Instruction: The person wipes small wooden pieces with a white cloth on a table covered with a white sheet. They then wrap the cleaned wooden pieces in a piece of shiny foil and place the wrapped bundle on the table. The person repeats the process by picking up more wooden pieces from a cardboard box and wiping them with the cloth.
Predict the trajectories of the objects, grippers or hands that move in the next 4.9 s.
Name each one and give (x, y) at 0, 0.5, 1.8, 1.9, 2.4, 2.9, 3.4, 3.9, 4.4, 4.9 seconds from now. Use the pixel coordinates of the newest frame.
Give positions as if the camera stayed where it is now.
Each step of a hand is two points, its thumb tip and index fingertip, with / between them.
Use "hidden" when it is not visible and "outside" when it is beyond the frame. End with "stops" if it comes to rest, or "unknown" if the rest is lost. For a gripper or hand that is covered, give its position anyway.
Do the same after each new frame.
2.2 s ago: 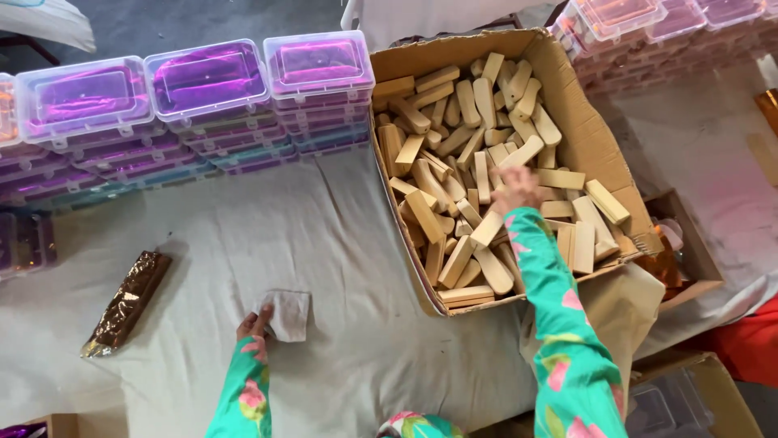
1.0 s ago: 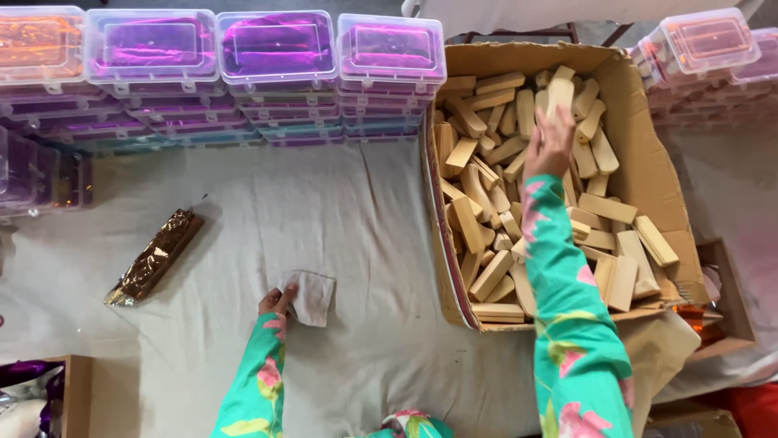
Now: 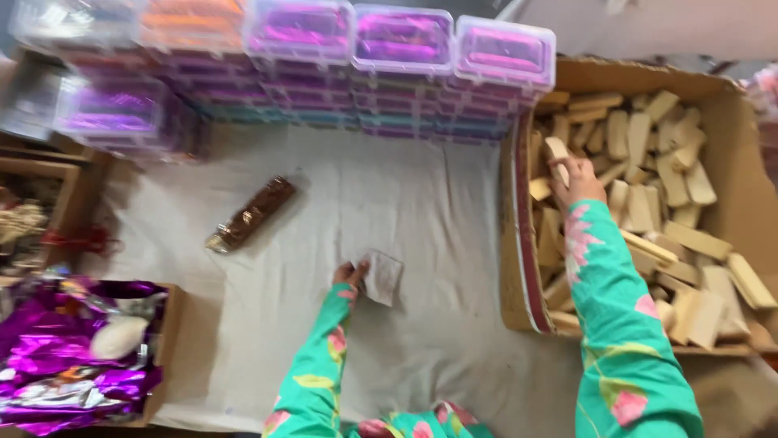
white cloth: (382, 277) (381, 279) (396, 279) (396, 279) (401, 287) (399, 292) (346, 329) (339, 330) (350, 322) (396, 347)
pale wooden piece: (558, 158) (589, 112) (592, 145) (593, 139) (579, 146) (507, 236) (357, 271) (359, 270) (352, 284) (362, 274)
pale wooden piece with curved sides: hidden hidden hidden hidden hidden (488, 234) (351, 276) (355, 275) (349, 291) (355, 274)
left hand: (370, 263)/(366, 272) (369, 264)/(370, 267) (382, 263)/(380, 269) (384, 264)/(382, 268) (390, 271)/(393, 270) (386, 278)/(389, 277) (341, 326)/(346, 322) (338, 331)/(342, 325) (350, 327)/(351, 318) (324, 293)/(325, 281)
right hand: (554, 182)/(559, 162) (567, 141)/(576, 119) (576, 168)/(584, 149) (576, 158)/(584, 139) (569, 160)/(580, 147) (502, 264)/(509, 259) (369, 295)/(354, 278) (363, 288)/(369, 258) (355, 312)/(359, 292) (398, 345)/(404, 331)

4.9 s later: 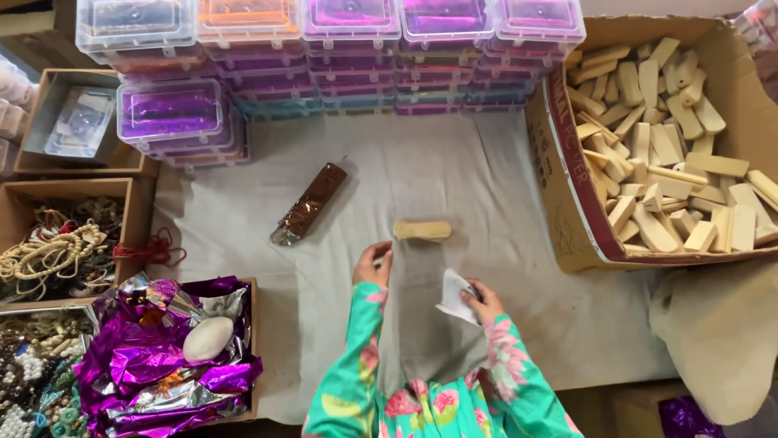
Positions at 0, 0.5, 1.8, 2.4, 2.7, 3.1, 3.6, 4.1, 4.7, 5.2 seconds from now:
white cloth: (457, 297) (459, 297) (448, 256) (438, 261) (430, 263) (426, 266) (439, 252) (439, 256) (422, 264) (419, 267)
pale wooden piece: (423, 229) (430, 243) (430, 263) (437, 262) stops
left hand: (392, 253)/(389, 242) (416, 263)/(406, 246) (425, 277)/(413, 263) (425, 282)/(414, 265) (422, 283)/(414, 263) (420, 283)/(412, 265) (423, 282)/(415, 264) (423, 280)/(415, 263) (418, 279)/(410, 261) (415, 279)/(407, 263)
right hand: (460, 294)/(461, 282) (467, 292)/(464, 280) (449, 271)/(440, 253) (443, 280)/(431, 259) (435, 283)/(424, 262) (432, 284)/(426, 263) (439, 272)/(429, 253) (437, 271)/(425, 253) (438, 273)/(424, 263) (433, 279)/(417, 266)

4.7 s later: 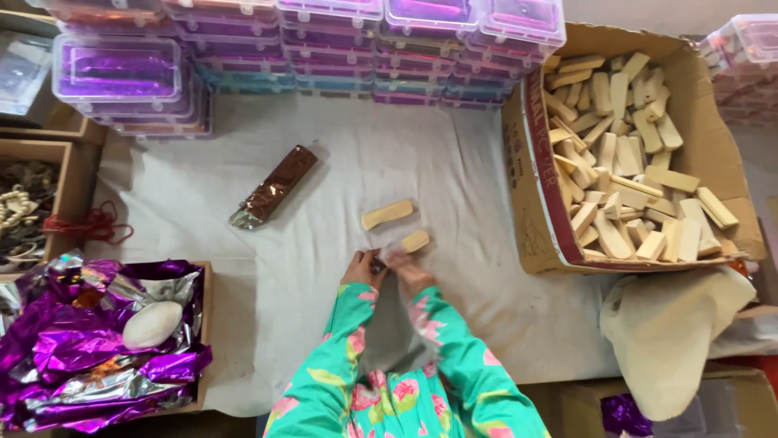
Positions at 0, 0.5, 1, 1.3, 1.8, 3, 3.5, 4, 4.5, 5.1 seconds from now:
white cloth: (391, 254) (388, 257) (395, 252) (386, 257) (388, 259) (415, 243) (417, 238) (420, 242) (417, 244) (391, 260)
right hand: (406, 265)/(393, 253) (401, 271)/(386, 256) (408, 264)/(390, 250) (402, 276)/(389, 253) (408, 273)/(395, 251) (420, 260)/(410, 238) (421, 259)/(410, 236) (418, 262)/(409, 240) (413, 265)/(404, 244) (402, 277)/(392, 255)

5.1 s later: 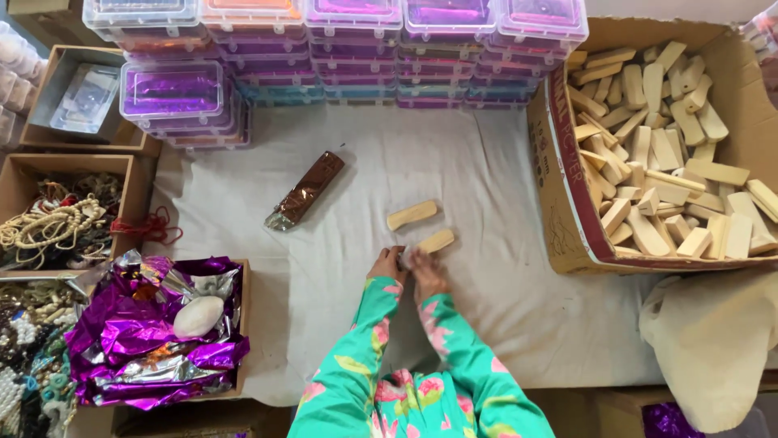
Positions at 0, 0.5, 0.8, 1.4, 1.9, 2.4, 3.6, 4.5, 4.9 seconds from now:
white cloth: (412, 255) (419, 252) (437, 242) (426, 246) (423, 251) (417, 252) (413, 252) (407, 256) (450, 233)
right hand: (424, 272)/(413, 251) (430, 268)/(422, 247) (436, 260)/(423, 241) (434, 264)/(421, 240) (429, 268)/(419, 246) (427, 267)/(419, 244) (427, 265)/(415, 243) (418, 274)/(409, 248) (455, 244)/(450, 228)

